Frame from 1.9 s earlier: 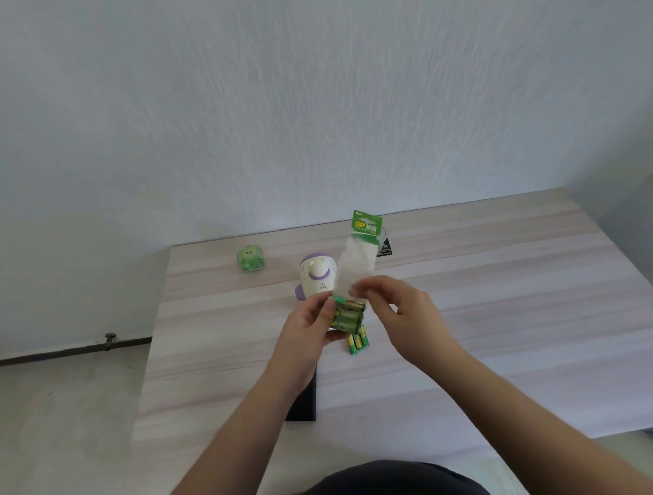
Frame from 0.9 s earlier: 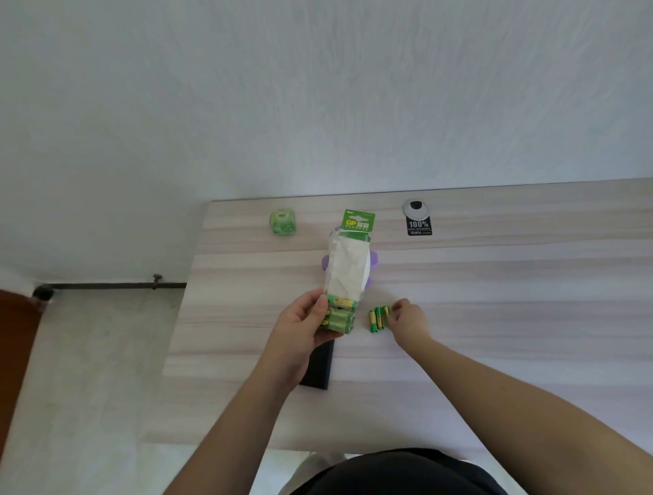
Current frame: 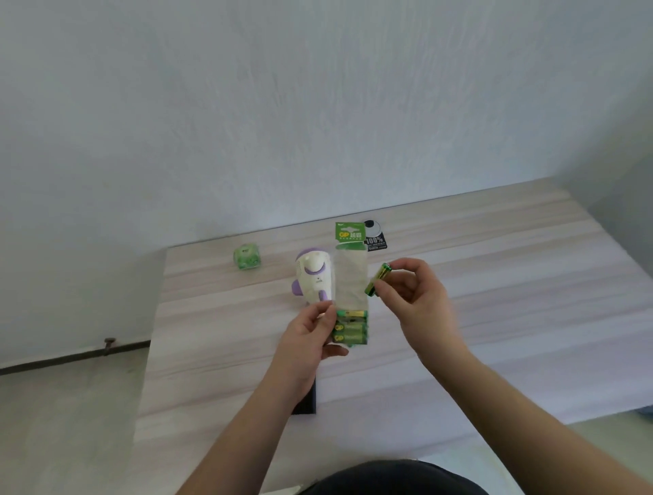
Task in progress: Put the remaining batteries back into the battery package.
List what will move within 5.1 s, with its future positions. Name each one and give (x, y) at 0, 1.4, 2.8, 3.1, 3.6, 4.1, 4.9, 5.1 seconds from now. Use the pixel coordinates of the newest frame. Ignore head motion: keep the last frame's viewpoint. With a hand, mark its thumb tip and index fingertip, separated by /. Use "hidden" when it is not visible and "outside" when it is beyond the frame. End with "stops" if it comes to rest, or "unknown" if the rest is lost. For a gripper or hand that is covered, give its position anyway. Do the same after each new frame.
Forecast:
green GP battery package: (351, 284) (358, 280) (356, 281) (350, 284) (339, 282) (316, 296) (311, 295) (319, 291)
green and gold battery: (379, 279) (358, 293) (349, 303) (346, 306) (340, 304) (316, 317) (311, 318) (322, 313)
green and gold battery: (355, 331) (355, 331) (355, 331) (355, 331) (355, 331) (355, 331) (359, 315) (359, 290)
left hand: (334, 309)/(342, 307) (340, 306)/(345, 298) (336, 301)/(346, 297) (335, 301)/(342, 299) (325, 305)/(333, 303) (301, 319)/(312, 315) (298, 319)/(308, 315) (310, 316)/(321, 313)
right hand: (375, 283)/(386, 269) (365, 287)/(366, 266) (359, 281)/(347, 273) (352, 293)/(339, 272) (391, 265)/(375, 260) (362, 327)/(359, 321) (360, 317)/(358, 313) (360, 294)/(355, 288)

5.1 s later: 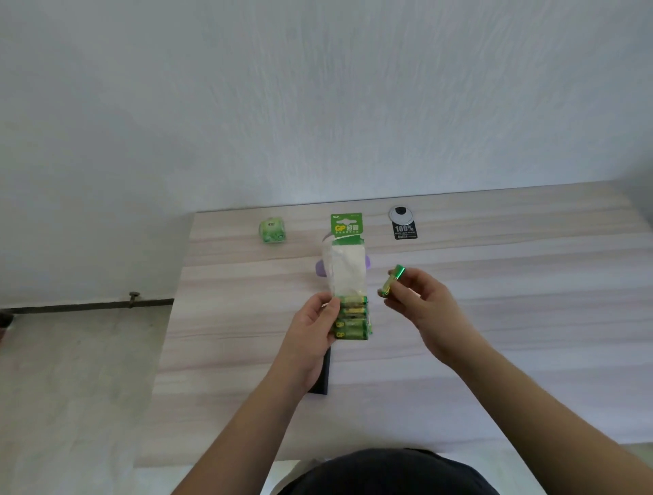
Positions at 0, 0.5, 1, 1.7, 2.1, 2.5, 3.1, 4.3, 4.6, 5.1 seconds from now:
green GP battery package: (349, 277) (373, 277) (371, 279) (371, 289) (370, 291) (330, 292) (314, 294) (354, 280) (346, 264) (337, 259)
green and gold battery: (352, 300) (375, 301) hidden hidden hidden hidden hidden hidden hidden hidden
green and gold battery: (392, 281) (397, 275) (381, 281) (373, 301) (371, 303) (332, 306) (317, 310) (354, 293) (347, 279) (341, 274)
green and gold battery: (369, 322) (369, 322) (369, 322) (369, 322) (369, 322) (369, 322) (368, 318) (376, 274) (361, 260) (349, 250)
left hand: (337, 300)/(348, 299) (357, 299)/(366, 294) (357, 301)/(366, 292) (359, 300)/(367, 298) (356, 301)/(365, 302) (320, 308)/(328, 308) (304, 315)/(309, 311) (332, 291)/(349, 287) (325, 274)/(342, 269) (317, 268)/(331, 262)
right hand: (392, 284)/(386, 277) (394, 279)/(401, 267) (383, 284)/(384, 278) (380, 299)/(377, 292) (376, 303)/(375, 298) (386, 297)/(379, 297) (373, 324)/(374, 314) (381, 272)/(385, 262) (359, 255)/(356, 242) (355, 239)/(355, 231)

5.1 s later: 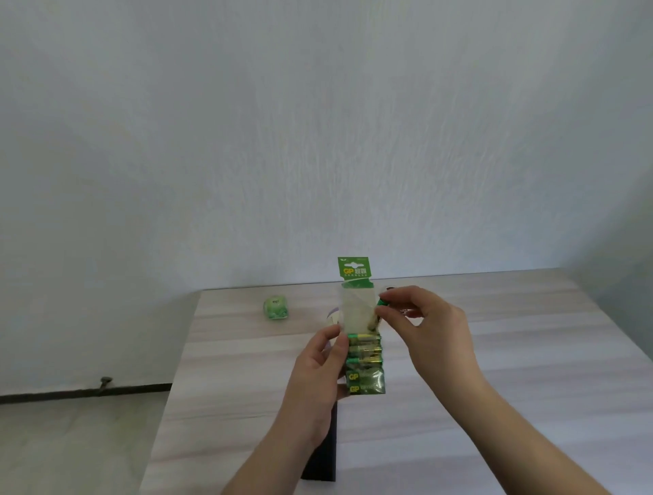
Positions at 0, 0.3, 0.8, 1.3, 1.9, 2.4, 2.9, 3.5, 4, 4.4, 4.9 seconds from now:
green GP battery package: (360, 326) (365, 328) (368, 326) (365, 328) (352, 323) (346, 328) (350, 341) (356, 352) (342, 363) (347, 369) (395, 389)
flat black box: (325, 449) (325, 449) (325, 449) (325, 449) (325, 449) (325, 449) (325, 449) (325, 449) (325, 449) (325, 449) (322, 436)
green and gold battery: (377, 315) (374, 318) (374, 315) (365, 328) (351, 323) (347, 328) (353, 344) hidden hidden hidden hidden
left hand: (345, 333)/(354, 328) (351, 335)/(358, 330) (355, 333)/(363, 329) (353, 333)/(363, 330) (339, 333)/(352, 329) (339, 336)/(347, 333) (345, 344)/(349, 345) (352, 358)/(357, 356) (339, 366)/(342, 366) (319, 371)/(332, 374) (322, 419)/(309, 404)
right hand: (378, 308)/(380, 301) (376, 313)/(370, 304) (373, 313)/(371, 292) (373, 322)/(361, 300) (383, 338)/(366, 320) (376, 345)/(360, 327) (371, 350)/(366, 338) (370, 359)/(361, 361) (356, 362)/(345, 362) (361, 371)/(350, 375) (409, 396)/(396, 393)

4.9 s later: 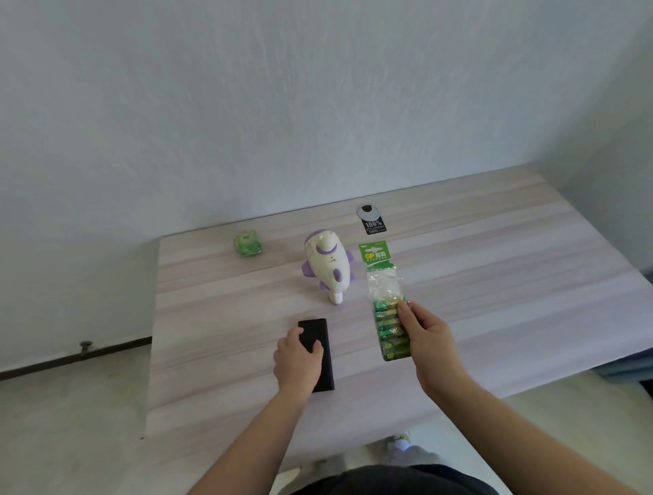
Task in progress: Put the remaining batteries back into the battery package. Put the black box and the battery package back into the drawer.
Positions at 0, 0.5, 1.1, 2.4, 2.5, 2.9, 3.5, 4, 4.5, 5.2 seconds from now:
green GP battery package: (386, 300) (412, 291) (401, 283) (215, 481) outside outside hidden hidden hidden hidden
flat black box: (316, 354) (321, 353) (355, 335) outside outside hidden hidden hidden hidden hidden
left hand: (315, 340)/(300, 329) (332, 350)/(311, 352) (357, 323)/(340, 320) outside outside unknown
right hand: (400, 304)/(387, 304) (426, 295)/(417, 297) (415, 282)/(407, 281) (233, 455)/(220, 458) outside outside unknown

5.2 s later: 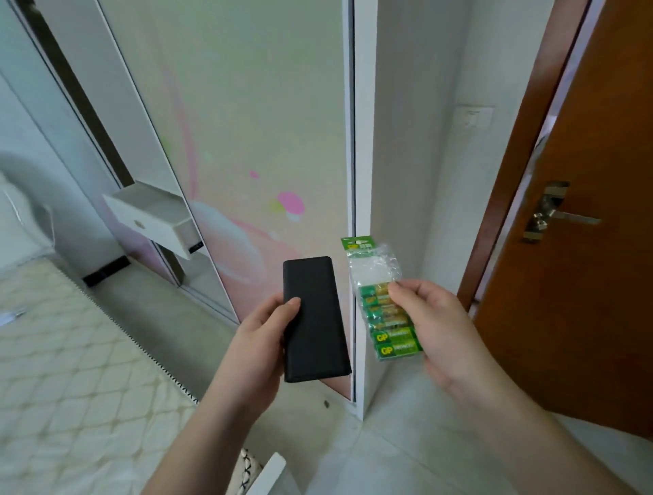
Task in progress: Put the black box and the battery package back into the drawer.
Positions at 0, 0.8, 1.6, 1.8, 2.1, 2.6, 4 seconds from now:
green GP battery package: (380, 296) (224, 279) (205, 243) (196, 237) (177, 241) (112, 220) outside
flat black box: (315, 318) (190, 316) (175, 271) (174, 264) (153, 260) (81, 235) outside
left hand: (300, 302)/(316, 301) (172, 311)/(184, 304) (161, 269)/(168, 264) (159, 264)/(166, 257) (139, 260)/(145, 253) (66, 233)/(72, 228) outside
right hand: (387, 286)/(383, 286) (228, 272)/(228, 273) (206, 234)/(208, 241) (197, 228)/(199, 235) (180, 236)/(181, 237) (113, 214)/(115, 216) outside

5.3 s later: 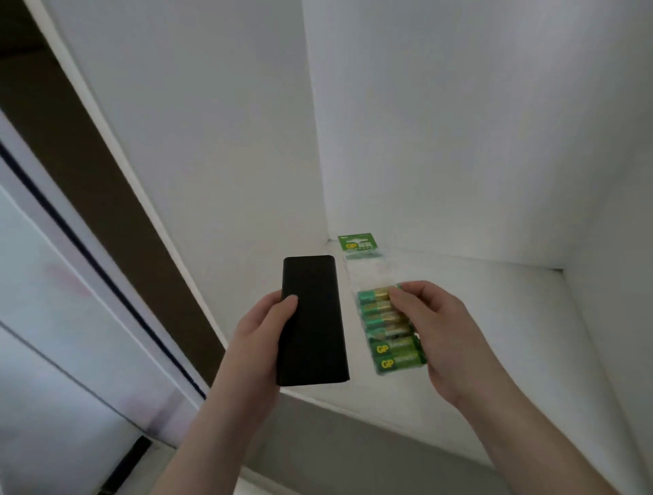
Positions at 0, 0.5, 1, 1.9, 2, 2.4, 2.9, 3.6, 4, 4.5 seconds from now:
green GP battery package: (380, 302) (400, 391) (410, 484) outside outside outside outside stops
flat black box: (312, 319) (344, 382) (360, 471) outside outside (357, 490) (365, 486) stops
left hand: (295, 298)/(309, 294) (336, 358)/(348, 352) (352, 456)/(361, 442) outside/(352, 487) outside/(353, 486) (354, 476)/(352, 468) (361, 473)/(353, 462) (354, 479)/(347, 463) outside/(367, 492) outside
right hand: (390, 293)/(385, 299) (415, 389)/(409, 393) (422, 490)/(420, 490) outside outside outside outside outside outside outside

